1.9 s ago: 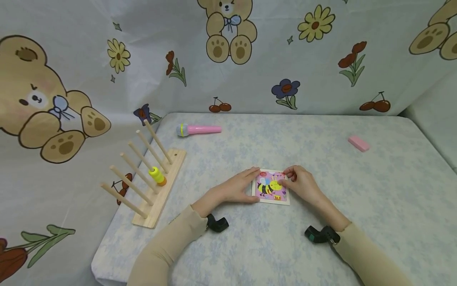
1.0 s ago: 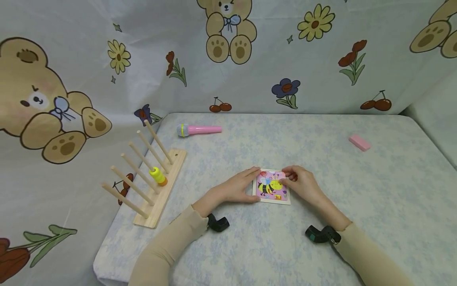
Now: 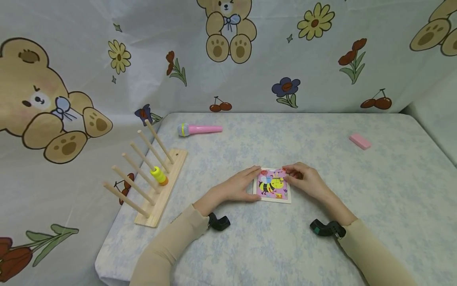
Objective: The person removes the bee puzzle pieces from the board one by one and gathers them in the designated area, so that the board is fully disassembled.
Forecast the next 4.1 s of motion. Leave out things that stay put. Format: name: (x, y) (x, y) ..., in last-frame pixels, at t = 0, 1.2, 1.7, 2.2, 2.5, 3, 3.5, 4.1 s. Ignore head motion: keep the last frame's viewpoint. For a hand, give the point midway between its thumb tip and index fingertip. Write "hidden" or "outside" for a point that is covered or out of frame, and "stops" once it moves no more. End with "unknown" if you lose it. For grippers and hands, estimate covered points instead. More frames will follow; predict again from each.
pink puzzle piece with bee antennae: (281, 173) (281, 174) (290, 168) (348, 161) (349, 166) (345, 167) stops
right hand: (288, 174) (287, 175) (297, 168) (356, 160) (359, 165) (354, 166) (308, 171) (287, 184)

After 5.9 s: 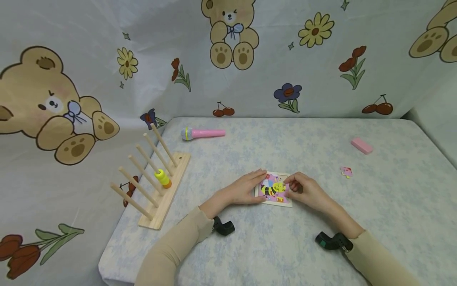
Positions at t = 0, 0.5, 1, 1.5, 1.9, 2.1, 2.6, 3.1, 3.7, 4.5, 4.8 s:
yellow and pink bee face puzzle piece: (282, 188) (282, 187) (282, 187) (282, 187) (281, 187) (281, 188) (281, 187) (282, 187) (282, 187) (331, 178) (349, 184)
right hand: (289, 190) (289, 188) (290, 187) (290, 185) (290, 186) (290, 186) (288, 186) (288, 189) (288, 187) (338, 179) (358, 185)

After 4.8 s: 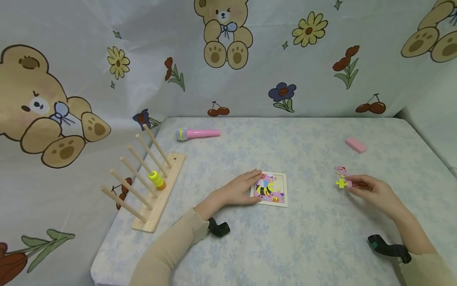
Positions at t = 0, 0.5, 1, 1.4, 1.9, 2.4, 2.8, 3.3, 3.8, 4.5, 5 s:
right hand: (352, 184) (350, 185) (349, 179) (305, 189) (285, 194) stops

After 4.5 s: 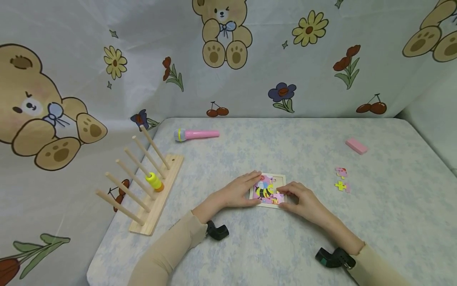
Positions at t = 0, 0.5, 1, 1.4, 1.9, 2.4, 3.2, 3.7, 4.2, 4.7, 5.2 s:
pink puzzle piece with orange honey pot: (278, 199) (279, 197) (324, 194) (340, 203) stops
right hand: (282, 199) (284, 197) (327, 193) (347, 203) (346, 203) (337, 186) (280, 181) stops

